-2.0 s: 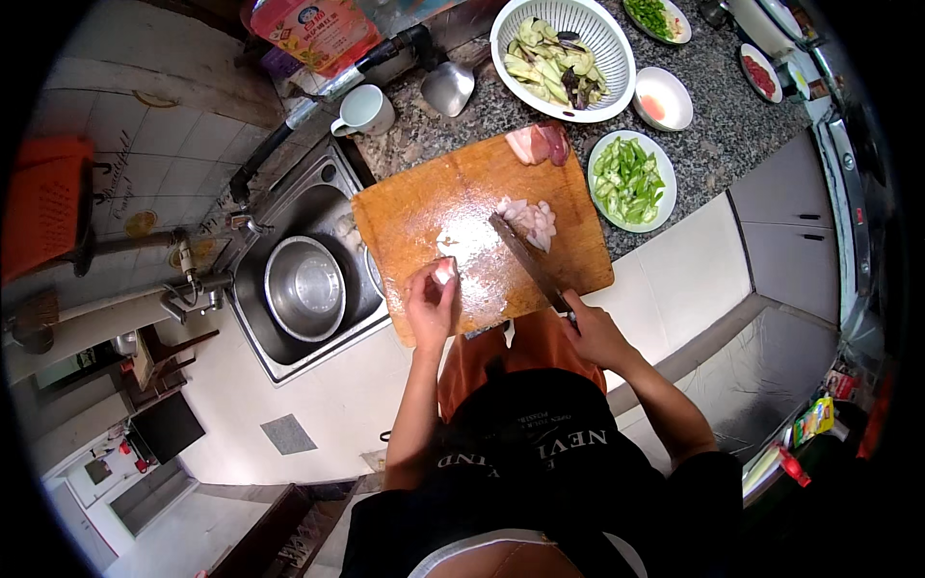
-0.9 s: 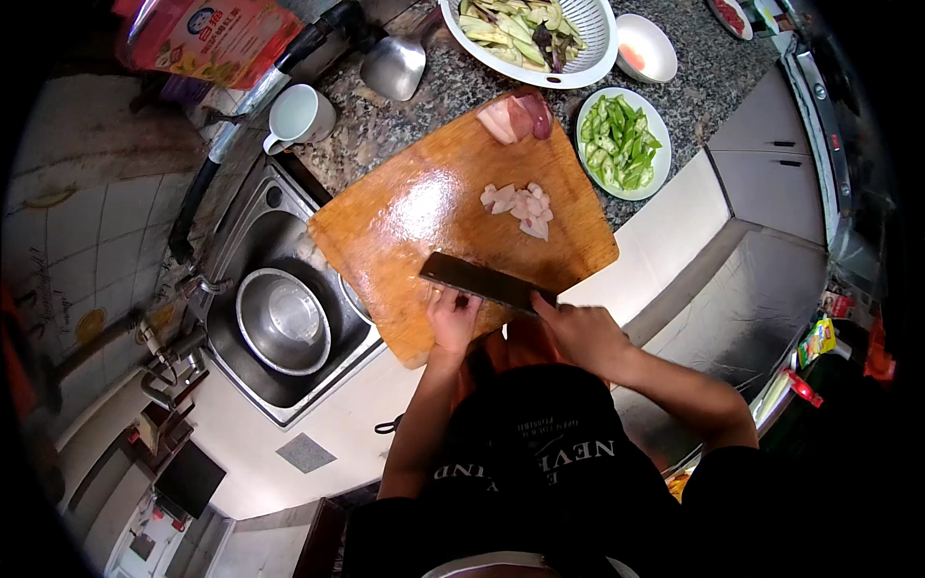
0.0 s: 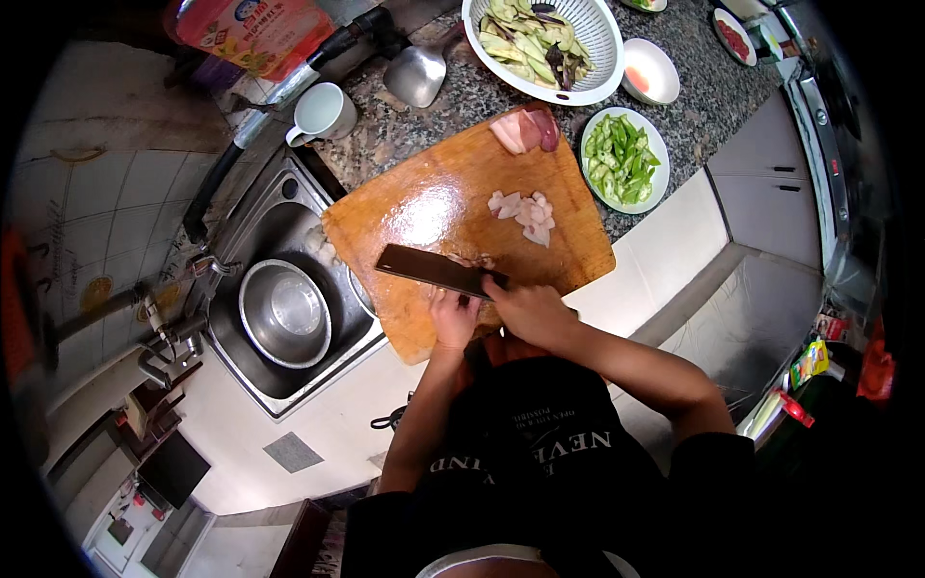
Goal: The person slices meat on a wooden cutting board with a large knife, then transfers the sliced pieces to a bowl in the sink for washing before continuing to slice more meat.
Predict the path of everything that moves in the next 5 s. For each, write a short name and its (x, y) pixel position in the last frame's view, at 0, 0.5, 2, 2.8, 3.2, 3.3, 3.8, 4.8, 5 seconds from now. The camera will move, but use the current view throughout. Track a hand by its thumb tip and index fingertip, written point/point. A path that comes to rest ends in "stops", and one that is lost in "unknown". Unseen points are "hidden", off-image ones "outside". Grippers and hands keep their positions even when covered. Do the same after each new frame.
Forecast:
large cleaver: (437, 270) (500, 292) (516, 297) (459, 259) (505, 294) (466, 286) (440, 245) (425, 286) (490, 263)
small piece of pork: (462, 299) (464, 299) (474, 295) (478, 282) (473, 296) (470, 304) (475, 280) (468, 303) (478, 283)
right hand: (507, 309)/(500, 288) (567, 329)/(559, 312) (583, 334)/(576, 316) (528, 289)/(519, 275) (571, 328)/(565, 312) (530, 318)/(526, 300) (517, 274)/(512, 265) (505, 299)/(493, 287) (564, 294)/(554, 277)

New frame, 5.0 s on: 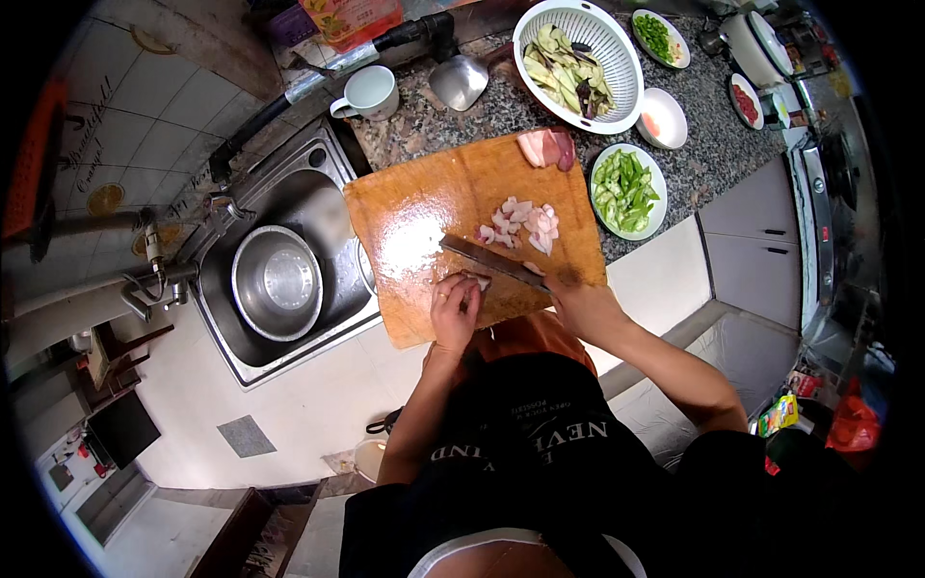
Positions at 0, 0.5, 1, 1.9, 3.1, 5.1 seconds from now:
large cleaver: (494, 262) (486, 293) (426, 270) (486, 294) (465, 286) (472, 278)
small piece of pork: (477, 282) (464, 307) (464, 291) (465, 298) (470, 294) (468, 287)
right hand: (558, 301)/(551, 285) (544, 328)/(543, 314) (496, 294)/(481, 278) (545, 314)/(526, 290) (524, 301)/(518, 294) (530, 293)/(522, 283)

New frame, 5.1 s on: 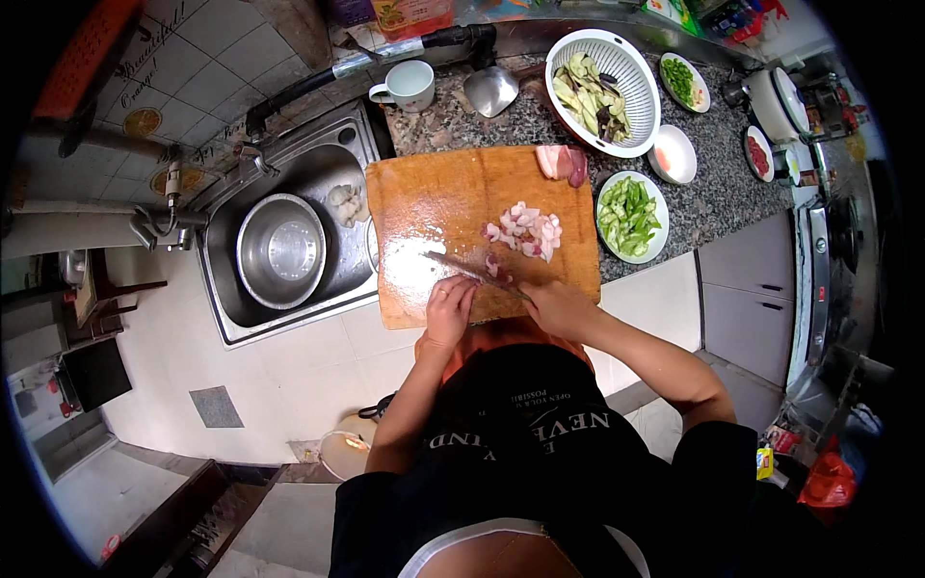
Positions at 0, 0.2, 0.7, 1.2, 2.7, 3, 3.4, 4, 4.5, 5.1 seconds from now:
large cleaver: (474, 272) (485, 281) (456, 248) (468, 229) (602, 252) (609, 259) (608, 266) (610, 267) (561, 250) (436, 248)
chunk of fatty pork: (559, 163) (559, 163) (559, 163) (559, 163) (559, 163) (559, 163) (555, 161) (555, 172) (625, 282) (166, 366)
left hand: (472, 289)/(471, 284) (473, 288)/(472, 284) (467, 284)/(468, 279) (436, 224)/(479, 236) (486, 241)/(484, 234) (486, 208)/(484, 193) (527, 161)/(506, 143) (537, 160)/(530, 155) (509, 287)/(502, 199) (181, 370)/(205, 301)
right hand: (527, 295)/(520, 285) (536, 307)/(529, 297) (517, 283)/(515, 273) (514, 291)/(515, 275) (588, 308)/(585, 297) (595, 312)/(591, 302) (597, 321)/(595, 308) (603, 324)/(600, 314) (570, 308)/(565, 301) (477, 300)/(480, 282)

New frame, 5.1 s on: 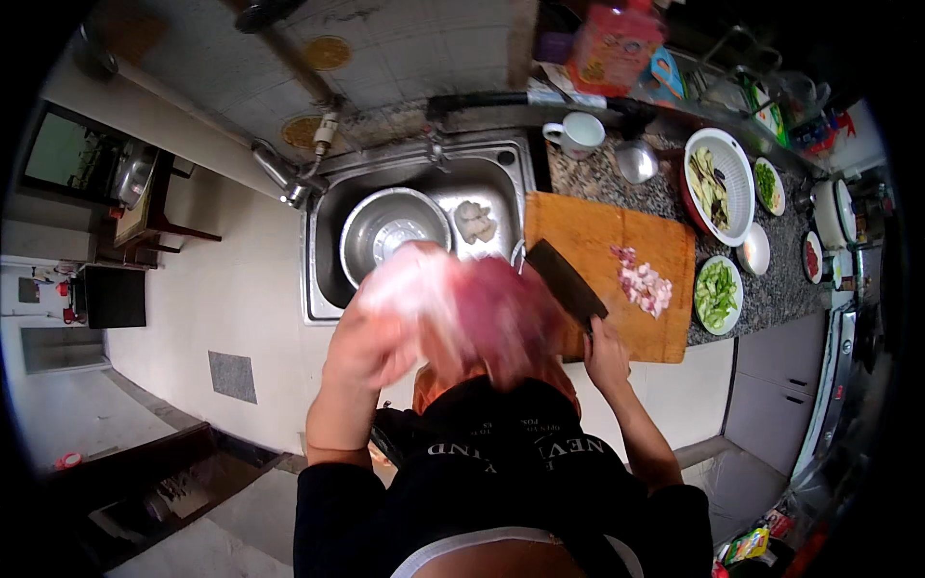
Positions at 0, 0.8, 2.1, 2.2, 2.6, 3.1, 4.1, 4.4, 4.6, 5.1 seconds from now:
large cleaver: (565, 283) (576, 294) (568, 298) stops
chunk of fatty pork: (462, 311) (390, 270) (381, 265) (383, 270) (394, 231) (394, 248) (404, 262) (389, 269) (396, 261) (407, 259)
left hand: (397, 326)/(441, 258) (381, 260)/(380, 257) (378, 266)/(375, 251) (389, 286)/(391, 260) (405, 236)/(403, 230) (406, 256)/(398, 239) (411, 265)/(403, 260) (392, 256)/(390, 259) (391, 252)/(390, 239) (391, 256)/(394, 256)
right hand: (590, 338)/(595, 322) (573, 351)/(590, 330) (566, 353)/(583, 333) stops

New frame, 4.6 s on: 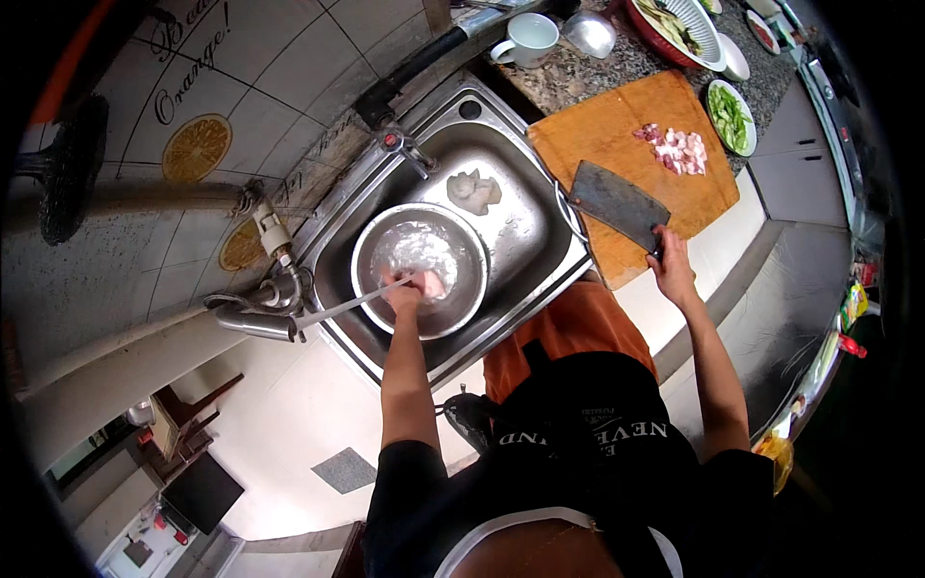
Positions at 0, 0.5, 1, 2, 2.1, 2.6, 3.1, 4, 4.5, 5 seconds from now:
large cleaver: (620, 204) (619, 203) (616, 202) (617, 202) (614, 200) (613, 203) (632, 206) (637, 194) (597, 195) (612, 193)
chunk of fatty pork: (422, 283) (428, 272) (427, 277) (423, 278) (422, 281) (411, 290) (399, 288) (588, 168) (589, 173) (581, 168)
dark red lean meat piece: hidden hidden hidden hidden hidden hidden hidden hidden (609, 202) (533, 192)
left hand: (408, 277)/(397, 268) (409, 281)/(411, 278) (403, 284)/(389, 280) (350, 282)/(347, 274) (405, 284)/(390, 272) (408, 287)/(407, 296) (396, 276)/(400, 286) (606, 213)/(594, 199) (597, 219)/(596, 206) (522, 198)/(511, 194)
right hand: (650, 257)/(655, 228) (650, 256)/(654, 228) (651, 256)/(654, 228) (648, 254)/(652, 227) (647, 253)/(651, 225) (646, 256)/(650, 230) (665, 247)/(669, 217) (693, 219)/(684, 205) (658, 208)/(649, 196) (667, 215)/(660, 206)

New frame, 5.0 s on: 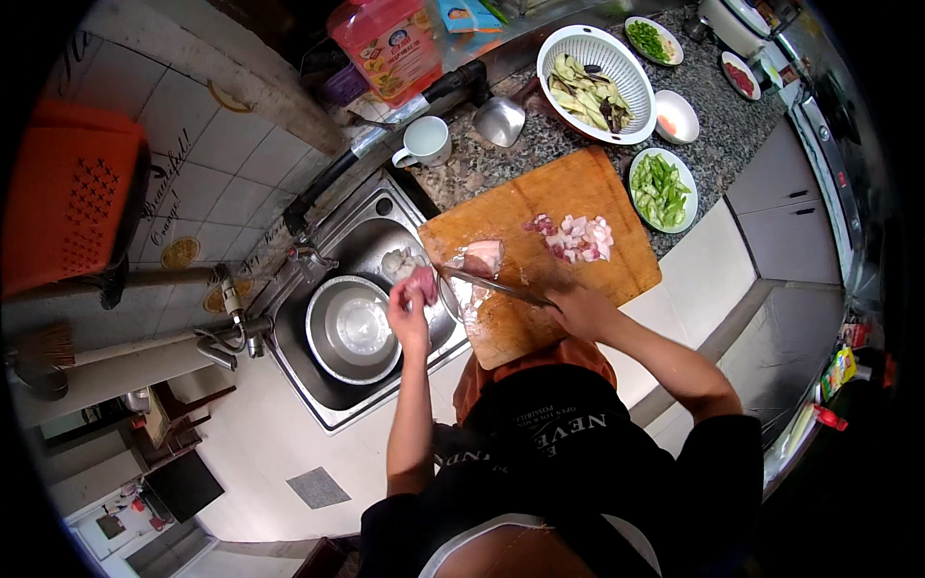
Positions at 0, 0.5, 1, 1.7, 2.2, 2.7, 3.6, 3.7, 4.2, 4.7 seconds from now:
large cleaver: (494, 286) (578, 287) (567, 293) (559, 295) (561, 292) (540, 304) (523, 328) (521, 332) (532, 332) (507, 315)
chunk of fatty pork: (481, 259) (485, 257) (494, 290) (503, 306) (498, 309) (520, 318) (502, 308) (502, 309) (504, 306) (511, 302)
dark red lean meat piece: (422, 283) (464, 226) stops
left hand: (419, 285)/(414, 280) (487, 273)/(487, 244) (505, 300)/(490, 281) (515, 314)/(489, 300) (488, 305)/(496, 302) (526, 327)/(511, 303) (502, 326)/(495, 313) stops
right hand: (548, 309)/(548, 298) (610, 338)/(614, 332) (605, 334)/(609, 328) (601, 331)/(607, 323) (602, 329)/(607, 321) (580, 341)/(585, 333) (581, 361)/(581, 353) (581, 367)/(580, 359) (594, 376)/(584, 354) (578, 356)/(572, 340)

